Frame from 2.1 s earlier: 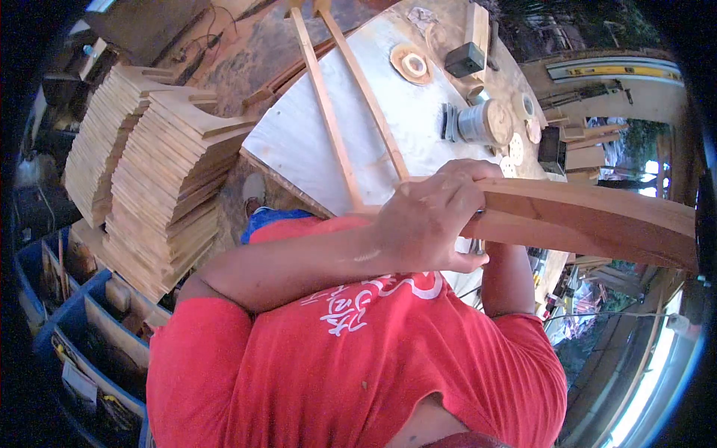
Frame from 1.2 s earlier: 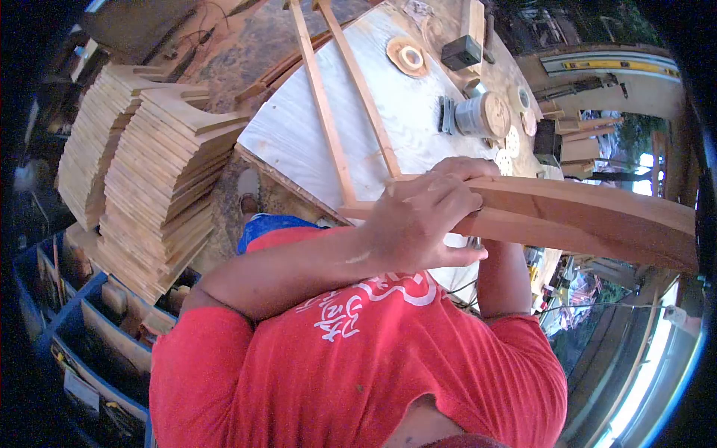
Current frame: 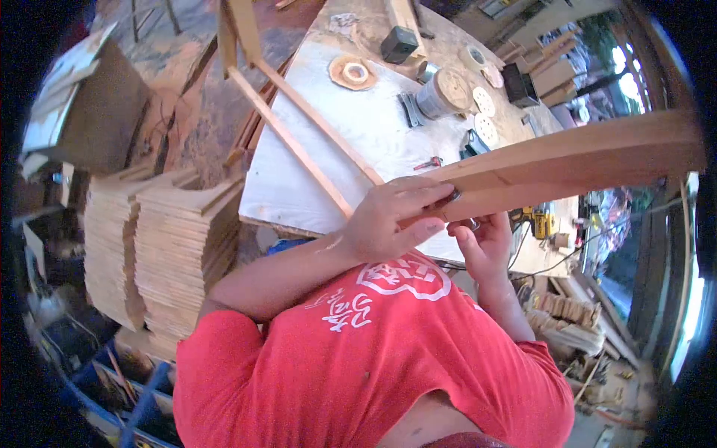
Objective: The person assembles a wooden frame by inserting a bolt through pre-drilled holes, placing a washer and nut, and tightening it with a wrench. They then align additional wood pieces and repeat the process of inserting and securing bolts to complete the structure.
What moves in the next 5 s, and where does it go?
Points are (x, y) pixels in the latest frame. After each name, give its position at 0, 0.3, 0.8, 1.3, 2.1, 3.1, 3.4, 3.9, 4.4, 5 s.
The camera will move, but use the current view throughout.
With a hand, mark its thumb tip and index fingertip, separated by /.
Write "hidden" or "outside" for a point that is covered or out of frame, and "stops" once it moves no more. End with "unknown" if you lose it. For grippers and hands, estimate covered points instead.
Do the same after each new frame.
wooden folding frame: (476, 187) (470, 188) (472, 193) (486, 189) (482, 163) (552, 180) (551, 186) (552, 188) stops
small metal washer: (454, 194) (454, 197) (444, 206) (458, 202) (455, 186) hidden hidden hidden hidden hidden
left hand: (439, 232)/(445, 190) (445, 196)/(460, 153) (442, 216)/(475, 184) (458, 216)/(483, 179) (455, 195)/(478, 156) (549, 197)/(545, 169) (553, 206)/(547, 178) (552, 199)/(551, 171) stops
right hand: (455, 232)/(470, 195) (462, 222)/(467, 204) (458, 228)/(459, 214) (452, 212)/(488, 185) (464, 201)/(495, 169) (531, 202)/(557, 198) (528, 202)/(552, 205) (527, 206)/(555, 206) (527, 204)/(557, 205) (532, 214)/(557, 202)

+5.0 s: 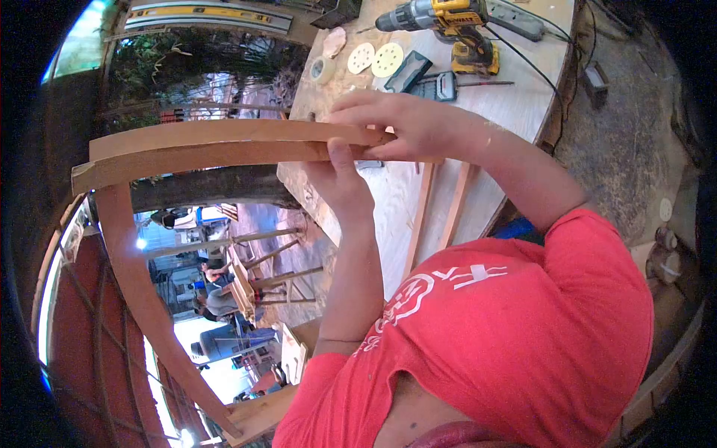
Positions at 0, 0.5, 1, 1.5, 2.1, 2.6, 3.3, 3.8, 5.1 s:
wooden folding frame: (325, 142) (342, 146) (354, 142) (331, 139) (319, 147) (309, 134) (308, 129) (328, 132) (322, 140)
left hand: (336, 139)/(308, 126) (385, 149)/(349, 134) (397, 150)/(364, 135) (371, 143)/(331, 130) (344, 144)/(319, 134) (354, 138)/(325, 123) (347, 130)/(332, 124) (347, 134)/(334, 124) (223, 142)/(242, 113)
right hand: (368, 155)/(336, 121) (374, 126)/(367, 128) (375, 120)/(375, 123) (351, 116)/(352, 124) (322, 123)/(328, 131) (295, 152)/(294, 134) (302, 153)/(293, 132) (305, 126)/(307, 118) (380, 144)/(379, 143)

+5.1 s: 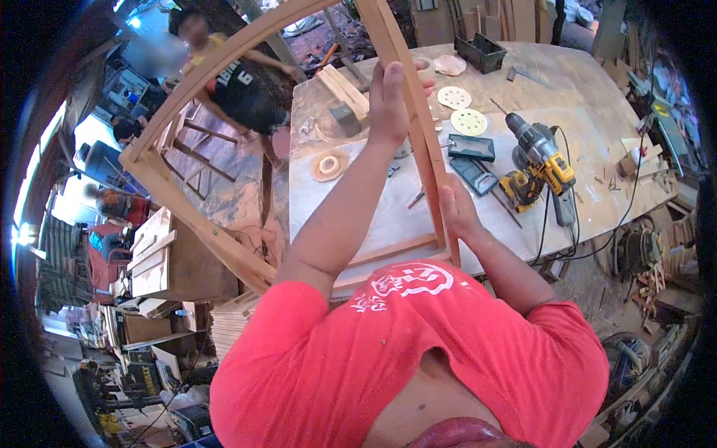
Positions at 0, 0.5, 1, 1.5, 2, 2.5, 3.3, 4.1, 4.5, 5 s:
left hand: (391, 64)/(407, 57) (386, 69)/(393, 56) (414, 76)/(399, 65) (424, 96)/(401, 69) (421, 99)/(403, 76) (422, 98)/(404, 75) (419, 97)/(400, 67) (417, 96)/(398, 69) (421, 101)/(400, 73) (423, 103)/(401, 73)
right hand: (444, 187)/(436, 180) (439, 181)/(433, 176) (435, 163)/(430, 158) (426, 152)/(419, 152) (445, 146)/(433, 141) (436, 142)/(433, 132) (425, 162)/(432, 134) (457, 137)/(453, 126) (452, 141)/(449, 146) (447, 144)/(448, 146)

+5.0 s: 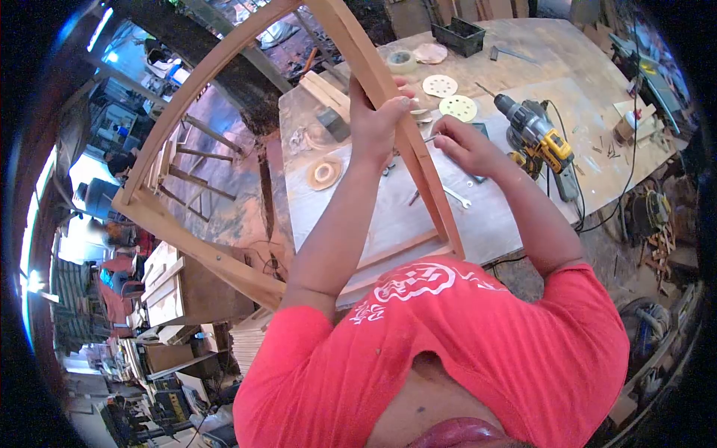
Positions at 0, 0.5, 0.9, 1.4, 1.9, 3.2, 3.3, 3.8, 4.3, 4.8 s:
wooden folding frame: (411, 146) (412, 149) (409, 143) (414, 151) (418, 150) (362, 247) (364, 250) (362, 276) (388, 293) (383, 346)
left hand: (404, 100)/(378, 73) (408, 102)/(379, 76) (408, 151)/(394, 111) (335, 141)/(321, 111) (331, 189)/(308, 170) (127, 188)/(92, 141) (122, 171)/(110, 120) (211, 284)/(161, 226) (247, 371)/(206, 370) (260, 439)/outside
right hand: (437, 138)/(438, 139) (430, 132)/(442, 155) (406, 171)/(419, 130) (405, 170)/(432, 120) (407, 177)/(437, 123) (391, 229)/(394, 218) (393, 233)/(393, 225) (404, 240)/(402, 236) (406, 246)/(404, 242) (409, 254)/(405, 248)

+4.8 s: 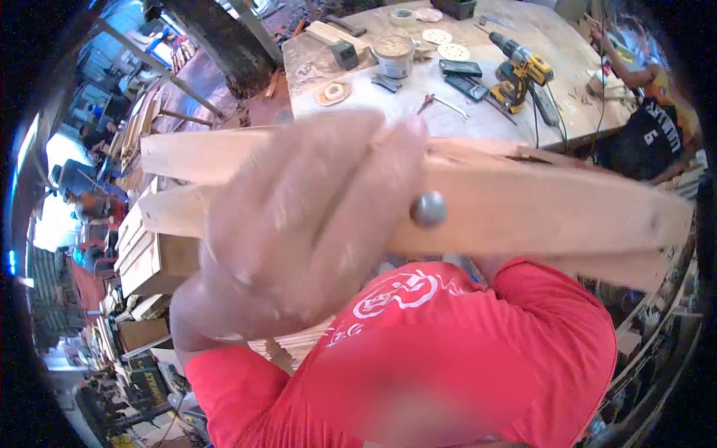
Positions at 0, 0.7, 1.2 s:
wooden folding frame: (431, 185) (420, 223) (420, 225)
left hand: (358, 183)/(398, 133) (357, 262)/(352, 257) (417, 146)/(411, 134)

